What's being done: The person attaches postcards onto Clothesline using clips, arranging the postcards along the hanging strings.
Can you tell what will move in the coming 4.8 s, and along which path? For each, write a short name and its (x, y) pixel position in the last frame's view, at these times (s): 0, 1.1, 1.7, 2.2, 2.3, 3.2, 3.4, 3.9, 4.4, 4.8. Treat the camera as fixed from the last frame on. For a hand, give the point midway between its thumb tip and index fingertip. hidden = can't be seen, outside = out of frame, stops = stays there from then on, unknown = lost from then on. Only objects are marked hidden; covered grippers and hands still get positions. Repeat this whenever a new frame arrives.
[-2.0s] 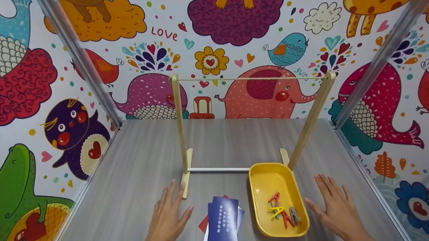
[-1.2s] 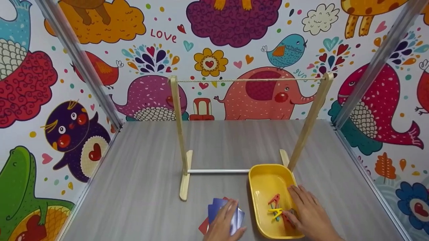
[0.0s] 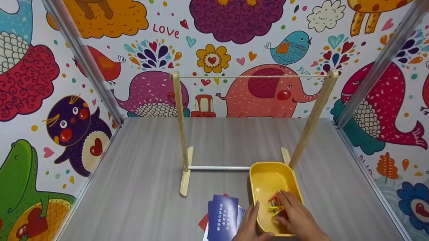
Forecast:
left hand: (266, 218) (265, 218) (265, 219) (264, 219) (265, 219) (263, 220) (256, 220) (230, 218) (215, 222) (212, 225)
right hand: (275, 210) (271, 213) (273, 214) (271, 218) (269, 219) (266, 211) (267, 212) (265, 210) stops

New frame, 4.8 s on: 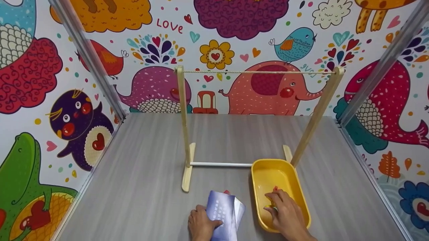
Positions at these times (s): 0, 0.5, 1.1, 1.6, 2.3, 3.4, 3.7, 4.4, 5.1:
navy postcard with three lines of small text: (221, 214) (214, 210) (205, 187) (207, 163) (201, 124) (199, 96) stops
yellow clothespin: (272, 204) (270, 200) (258, 182) (250, 152) (228, 100) (211, 59) (208, 59) (205, 69) (204, 68)
left hand: (213, 220) (206, 213) (203, 193) (204, 171) (200, 133) (197, 106) (196, 106) (196, 106) (193, 110)
right hand: (265, 206) (263, 204) (256, 184) (248, 153) (225, 97) (211, 51) (206, 51) (201, 63) (201, 65)

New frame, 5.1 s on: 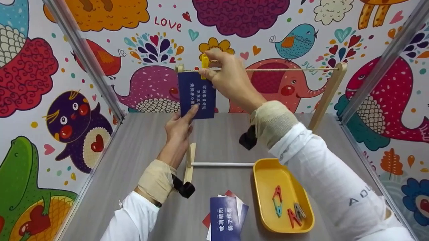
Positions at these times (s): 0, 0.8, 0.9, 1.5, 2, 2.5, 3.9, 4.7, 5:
left hand: (193, 110) (201, 133) (207, 138) (236, 164) (253, 179) (259, 191) (263, 210) stops
right hand: (201, 65) (226, 106) (229, 112) (259, 148) (272, 171) (277, 182) (278, 195) (277, 202) (278, 204)

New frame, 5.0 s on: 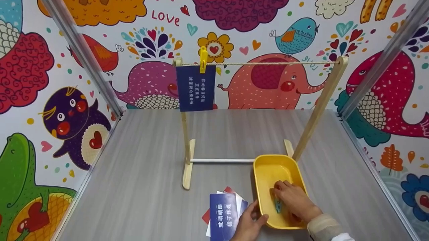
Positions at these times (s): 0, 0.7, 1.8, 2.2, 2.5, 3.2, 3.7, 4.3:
red clothespin: (275, 193) (277, 198) (277, 200) (276, 201) (277, 199) (269, 200) (263, 201) (258, 201)
left hand: (263, 209) (264, 210) (263, 212) (263, 212) (255, 211) (221, 210) (215, 213) (214, 209)
right hand: (278, 200) (280, 202) (277, 201) (275, 205) (274, 205) (267, 204) (261, 208) (257, 206)

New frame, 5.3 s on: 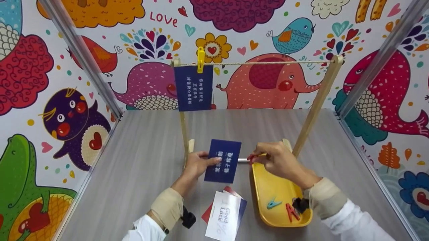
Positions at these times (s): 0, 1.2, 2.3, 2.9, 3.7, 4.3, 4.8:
navy postcard with two lines of large text: (223, 161) (225, 106) (223, 93) (223, 92) (223, 91) (226, 90) (226, 88)
red clothespin: (253, 158) (242, 85) (232, 58) (235, 63) stops
left hand: (216, 161) (216, 106) (213, 93) (214, 92) (214, 91) (212, 99) (212, 114)
right hand: (253, 162) (248, 81) (235, 54) (236, 57) (233, 57) (245, 65) (253, 106)

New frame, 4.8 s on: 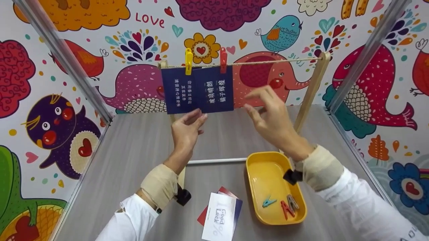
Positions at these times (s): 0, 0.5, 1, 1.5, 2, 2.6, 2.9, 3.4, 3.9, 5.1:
left hand: (203, 115) (212, 142) (231, 162) (245, 181) (254, 197) (257, 202) (257, 204) (257, 205) stops
right hand: (244, 106) (259, 137) (265, 165) (268, 183) (271, 190) (269, 196) (267, 199) (266, 202) (270, 204) (263, 205)

